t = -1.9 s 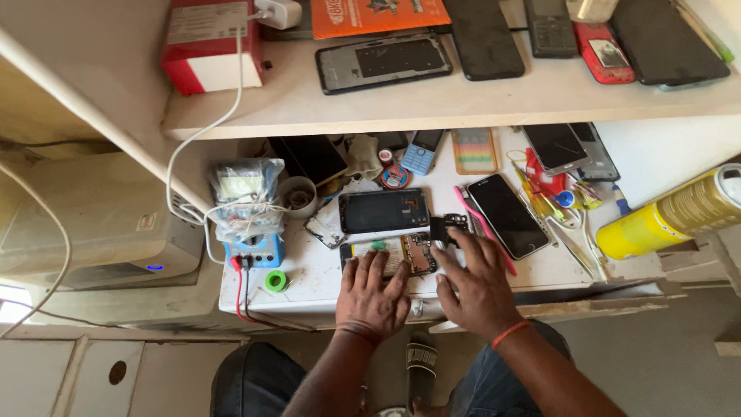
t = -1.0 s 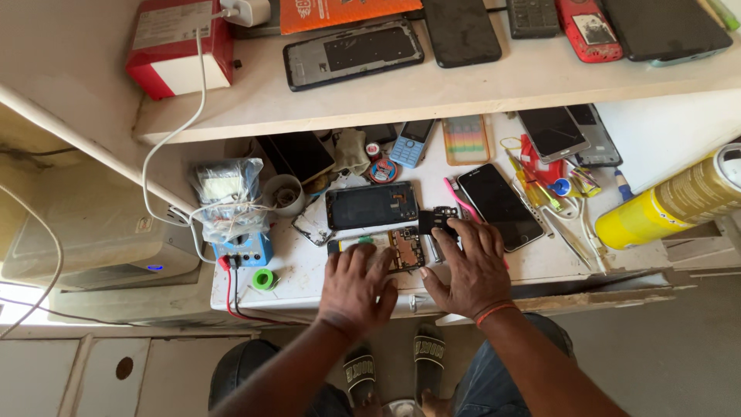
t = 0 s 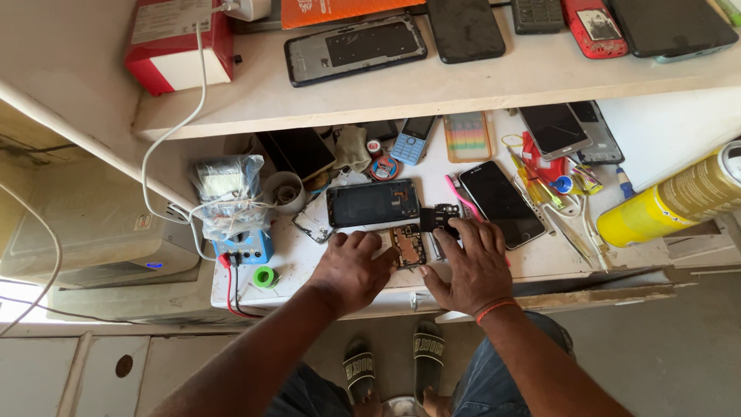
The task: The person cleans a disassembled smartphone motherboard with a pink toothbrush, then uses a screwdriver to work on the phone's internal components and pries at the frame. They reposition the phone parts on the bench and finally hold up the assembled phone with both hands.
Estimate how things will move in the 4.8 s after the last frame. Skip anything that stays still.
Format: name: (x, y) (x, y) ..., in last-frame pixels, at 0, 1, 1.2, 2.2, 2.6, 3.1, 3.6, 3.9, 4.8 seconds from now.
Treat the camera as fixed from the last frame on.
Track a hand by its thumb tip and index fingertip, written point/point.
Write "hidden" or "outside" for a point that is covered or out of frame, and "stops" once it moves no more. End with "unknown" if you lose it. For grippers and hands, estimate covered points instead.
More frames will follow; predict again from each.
black plastic motherboard cover: (439, 218) (439, 218) (439, 218) (439, 218) (447, 218) (449, 220) (454, 218) (437, 225) (410, 247)
left hand: (388, 273)/(396, 250) (378, 280)/(383, 280) (378, 278)/(385, 257) (390, 272)/(407, 254) (377, 256)/(363, 230) (382, 264)/(366, 237) (385, 265)/(369, 239) (386, 265)/(371, 237) (413, 291)/(405, 239)
right hand: (425, 266)/(440, 230) (425, 265)/(438, 226) (425, 263)/(441, 224) (434, 258)/(447, 218) (471, 240)/(462, 197) (474, 243)/(466, 203) (479, 239)/(475, 204) (467, 248)/(462, 206) (442, 266)/(430, 225)

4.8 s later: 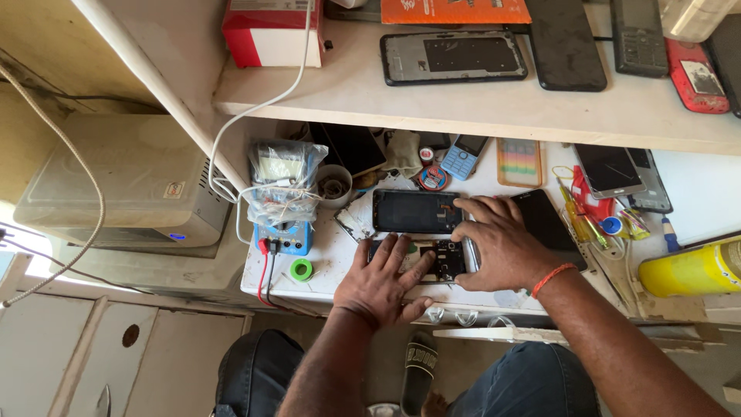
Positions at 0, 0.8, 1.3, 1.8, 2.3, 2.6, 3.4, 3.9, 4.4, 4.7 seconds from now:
left hand: (429, 303)/(429, 250) (430, 301)/(433, 256) (421, 294)/(427, 259) (418, 293)/(429, 261) (423, 285)/(426, 268) (423, 289)/(425, 272) (423, 290)/(426, 269) (424, 290)/(426, 268) stops
right hand: (463, 283)/(456, 241) (454, 279)/(444, 248) (450, 285)/(442, 251) (443, 284)/(438, 248) (453, 277)/(457, 236) (467, 276)/(468, 258) (489, 266)/(490, 250) (459, 307)/(447, 287) (452, 310)/(446, 294) (472, 303)/(463, 281)

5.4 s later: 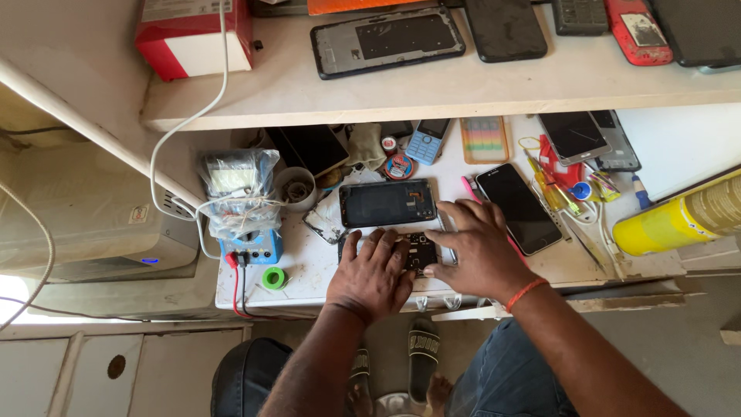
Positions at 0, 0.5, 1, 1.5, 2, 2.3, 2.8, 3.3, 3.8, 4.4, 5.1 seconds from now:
left hand: (409, 275)/(401, 241) (405, 276)/(406, 240) (407, 277)/(408, 246) (407, 279)/(407, 246) (407, 281)/(407, 246) (408, 281)/(408, 246) (410, 281)/(410, 246) (413, 282)/(413, 246) stops
right hand: (430, 274)/(430, 238) (435, 266)/(429, 234) (431, 263)/(438, 218) (474, 259)/(472, 245) (486, 243)/(485, 235) (487, 237)/(484, 235) (485, 237)/(487, 236) (442, 234)/(440, 230) (439, 236)/(436, 235) (440, 230)/(438, 226) (464, 228)/(462, 223)

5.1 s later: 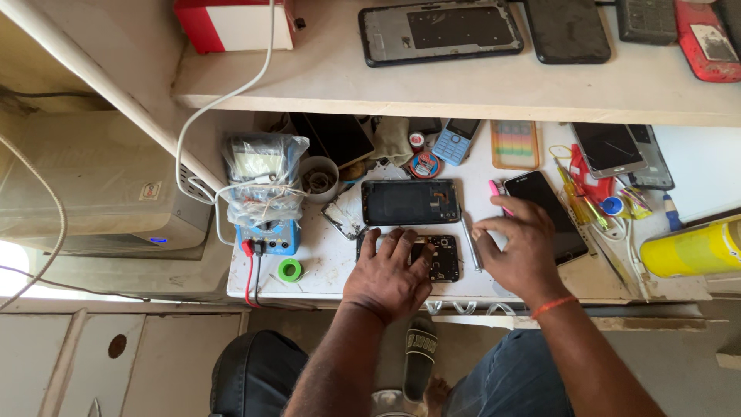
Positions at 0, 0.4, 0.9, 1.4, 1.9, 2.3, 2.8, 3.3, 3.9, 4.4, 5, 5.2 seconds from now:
silver precision screwdriver: (471, 243) (469, 235) (544, 223) (514, 225) (475, 214) (472, 214) (473, 215) (462, 215) (459, 213) (459, 219) stops
right hand: (480, 232)/(478, 227) (473, 246)/(479, 249) (526, 217)/(535, 216) (495, 227)/(504, 221) (463, 218)/(488, 181) (459, 220)/(480, 184) (457, 222)/(477, 187) (449, 226)/(456, 190) (450, 219)/(453, 196) (446, 219)/(462, 208) (451, 233)/(462, 214) (450, 226)/(454, 217)

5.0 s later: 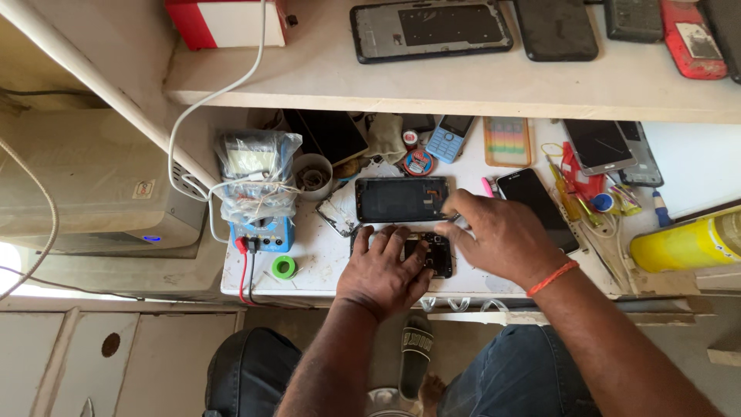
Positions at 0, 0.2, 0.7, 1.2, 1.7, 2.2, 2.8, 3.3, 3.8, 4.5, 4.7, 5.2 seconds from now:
black plastic motherboard cover: (433, 256) (432, 255) (432, 254) (432, 255) (431, 255) (429, 254) (426, 255) (422, 255) (420, 244) (424, 258) stops
silver precision screwdriver: (452, 219) (450, 221) (452, 218) (457, 218) (455, 224) (484, 209) (535, 232) (539, 233) (525, 218) (484, 200) (484, 202) (490, 217)
left hand: (427, 276)/(421, 242) (427, 276)/(421, 242) (427, 276)/(423, 243) (426, 276)/(422, 243) (426, 275)/(420, 242) (424, 275)/(420, 242) (418, 275)/(414, 243) (420, 283)/(410, 240) (419, 272)/(405, 228) (422, 285)/(409, 242) (423, 284)/(403, 235) (407, 282)/(398, 244)
right hand: (445, 230)/(455, 212) (444, 223)/(448, 214) (437, 231)/(449, 204) (443, 229)/(458, 209) (440, 224)/(454, 215) (470, 208)/(485, 196) (522, 235)/(539, 224) (528, 232)/(545, 217) (516, 215)/(539, 199) (506, 181)/(508, 172) (490, 179)/(492, 172) (501, 177)/(485, 193)

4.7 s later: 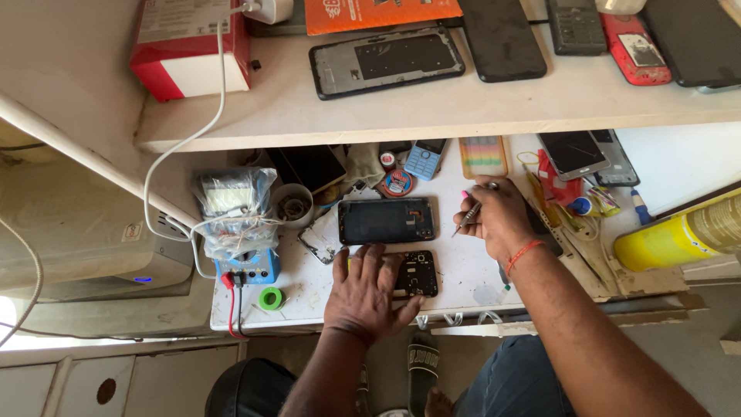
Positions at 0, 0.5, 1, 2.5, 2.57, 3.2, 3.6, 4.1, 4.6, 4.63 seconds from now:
silver precision screwdriver: (472, 212) (478, 228) (489, 262) (445, 260) stops
left hand: (418, 300)/(394, 252) (402, 300)/(390, 262) (408, 291)/(390, 263) (411, 294)/(390, 261) (412, 294)/(391, 261) (411, 294)/(393, 261) (412, 295)/(391, 260) (412, 294)/(391, 259) (407, 295)/(391, 259) (407, 297)/(390, 259)
right hand: (475, 189)/(477, 182) (484, 188)/(470, 204) (494, 257)/(489, 237) (448, 250)/(444, 249) (446, 250)/(443, 250) (445, 248)/(443, 249) (449, 245)/(446, 247) (456, 243)/(451, 242) (450, 247)/(447, 246) (450, 247)/(447, 246)

